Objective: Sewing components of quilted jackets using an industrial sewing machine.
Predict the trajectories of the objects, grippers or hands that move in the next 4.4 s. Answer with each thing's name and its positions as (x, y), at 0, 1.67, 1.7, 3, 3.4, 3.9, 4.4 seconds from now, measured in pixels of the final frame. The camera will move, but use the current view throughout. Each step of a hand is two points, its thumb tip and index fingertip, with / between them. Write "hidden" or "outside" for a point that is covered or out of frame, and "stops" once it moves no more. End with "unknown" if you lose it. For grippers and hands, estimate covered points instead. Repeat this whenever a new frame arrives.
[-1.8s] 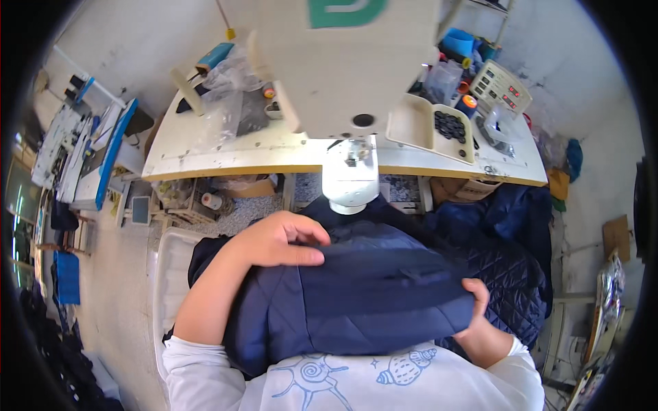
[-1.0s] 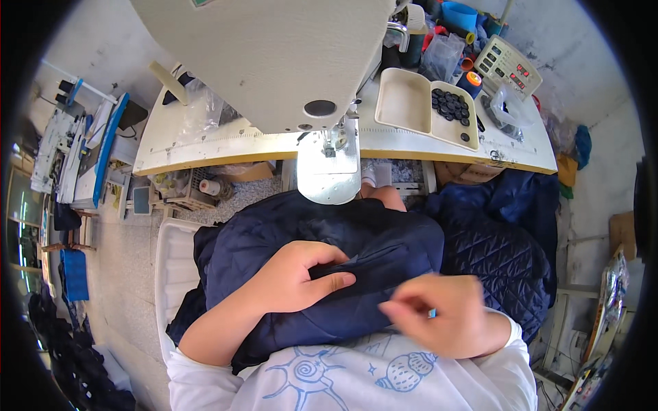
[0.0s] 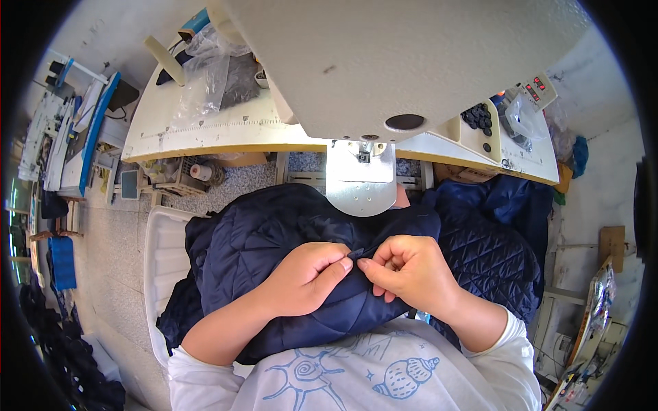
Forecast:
navy quilted jacket: (314, 269) (322, 275) (322, 275) (337, 260) (356, 260) (319, 274) (321, 282)
small dark button: (487, 147) (487, 147) (487, 147) hidden (490, 145) (447, 154) (373, 170)
left hand: (349, 264)/(336, 274) (337, 345)/(324, 324) (335, 345)/(318, 326) (334, 229)/(309, 242) (335, 260)/(312, 263) (319, 275)/(302, 278) (323, 277)/(298, 279)
right hand: (363, 266)/(375, 275) (391, 318)/(395, 303) (389, 316)/(396, 301) (410, 230)/(411, 221) (476, 165)/(493, 148) (452, 169)/(452, 156) (378, 188)/(385, 174)

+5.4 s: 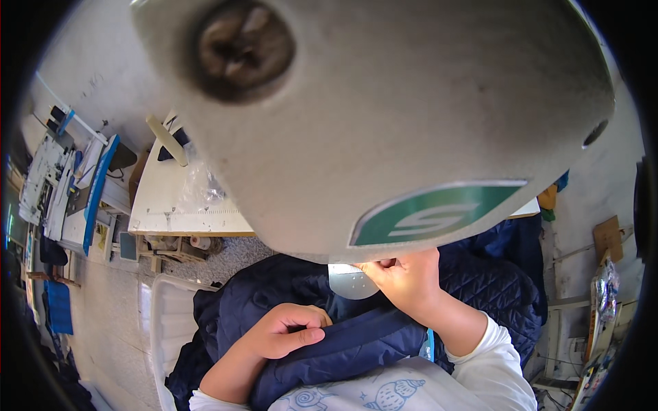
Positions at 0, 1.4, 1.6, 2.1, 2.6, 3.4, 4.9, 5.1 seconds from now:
navy quilted jacket: (329, 334) (332, 341) (337, 344) (336, 315) (333, 305) stops
left hand: (324, 334)/(309, 339) (331, 349)/(317, 349) (331, 343)/(313, 346) (323, 262)/(323, 267) (321, 252)/(324, 231) (321, 254)/(322, 232) (323, 250)/(330, 238) (322, 248)/(328, 237)
right hand: (360, 261)/(370, 251) (377, 333)/(377, 319) (391, 324)/(391, 318) (383, 258)/(382, 263) (384, 245)/(381, 247) (384, 245)/(377, 245) (382, 244)/(375, 244) (388, 242)/(387, 241)

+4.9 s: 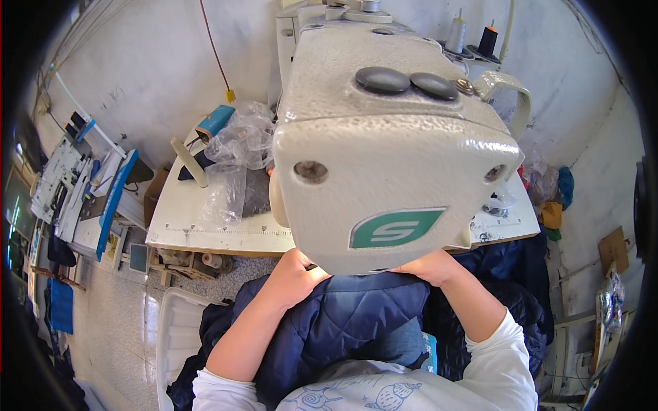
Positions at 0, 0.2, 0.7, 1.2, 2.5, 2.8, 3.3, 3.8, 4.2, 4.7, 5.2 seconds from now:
navy quilted jacket: (339, 313) (338, 313) (349, 335) (323, 339) (302, 330) (299, 336) (295, 343) (291, 348) (329, 341) (333, 346) (354, 346)
small dark button: hidden hidden (368, 322) (393, 346) hidden hidden hidden hidden hidden hidden hidden
small dark button: hidden hidden hidden (468, 249) hidden hidden (361, 267) stops
left hand: (332, 268)/(339, 258) (331, 267)/(337, 257) (341, 333)/(334, 334) (376, 354)/(365, 354) (381, 345)/(376, 344) unknown
right hand: (385, 263)/(379, 264) (390, 262)/(389, 261) (433, 251)/(452, 229) (450, 247)/(452, 243) (362, 275)/(380, 275) (367, 277)/(381, 275) (335, 389)/(331, 361) (363, 349)/(337, 335) (438, 335)/(426, 334) (317, 370)/(324, 339) (383, 357)/(384, 332)

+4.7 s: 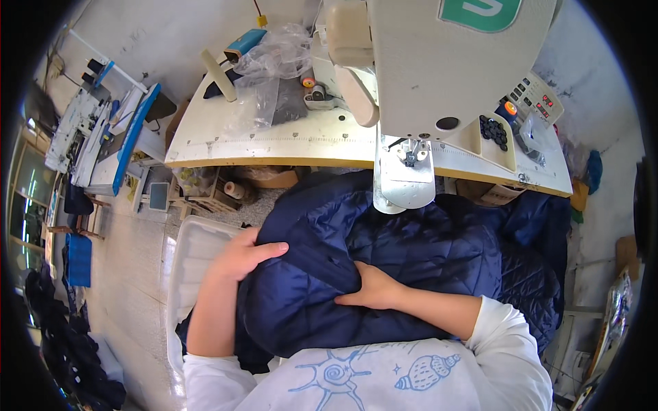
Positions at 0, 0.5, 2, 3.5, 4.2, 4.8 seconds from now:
navy quilted jacket: (360, 272) (386, 270) (388, 261) (405, 265) (411, 241) (409, 243)
left hand: (286, 241)/(292, 229) (337, 264)/(350, 242) (340, 268)/(363, 250) (367, 208)/(363, 216) (365, 180)/(372, 171) (363, 179)/(368, 164)
right hand: (339, 301)/(349, 267) (418, 286)/(420, 257) (387, 278)/(396, 273) (432, 219)/(440, 214) (434, 175)/(422, 166) (438, 174)/(424, 161)

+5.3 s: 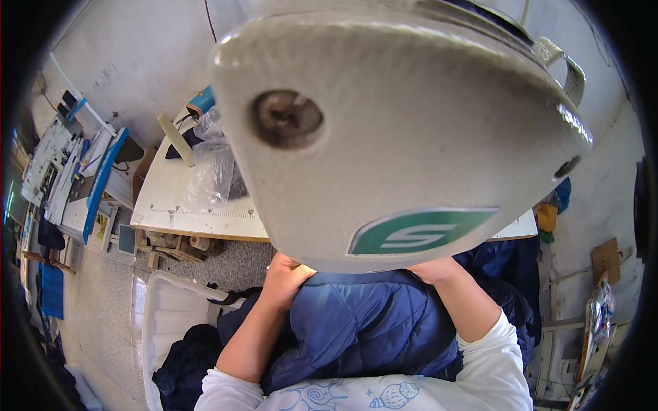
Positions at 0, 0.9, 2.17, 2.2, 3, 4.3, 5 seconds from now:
navy quilted jacket: (360, 327) (356, 328) (352, 354) (354, 356) (444, 360) (473, 313) hidden
navy quilted jacket: (185, 365) (185, 365) (185, 365) (185, 365) (185, 365) (185, 365) (196, 390)
left hand: (316, 265)/(321, 250) (320, 264)/(324, 251) (323, 260)/(329, 247) (323, 259)/(329, 249) (359, 409)/(360, 381) (268, 348)/(264, 341) (191, 393)/(177, 393)
right hand: (384, 259)/(370, 247) (387, 261)/(373, 247) (377, 257)/(369, 250) (377, 256)/(370, 251) (405, 298)/(402, 292) (439, 335)/(442, 334) (444, 271)/(445, 273)

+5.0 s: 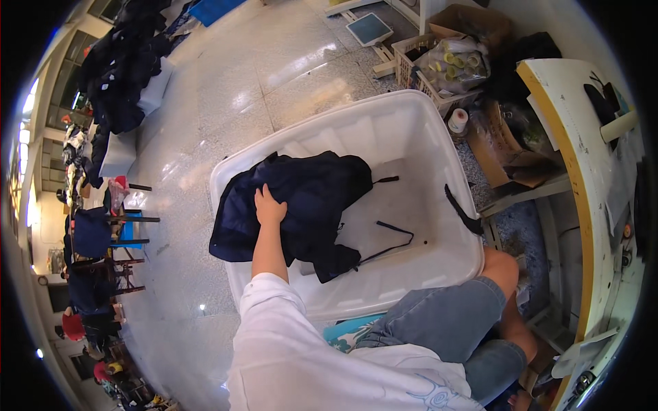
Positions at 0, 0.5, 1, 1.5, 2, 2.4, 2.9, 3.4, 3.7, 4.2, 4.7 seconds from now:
navy quilted jacket: (293, 214) (304, 202) (396, 163) (540, 86) (550, 390) hidden hidden hidden hidden hidden hidden
left hand: (280, 206)/(266, 189) (320, 259)/(314, 255) (260, 116)/(305, 88) unknown
right hand: (520, 390)/(515, 390) (513, 404)/(513, 403) (493, 328)/(502, 311) (475, 228)/(485, 216) (622, 184)/(598, 158) (481, 338)/(521, 311) outside/(494, 409) outside outside outside outside

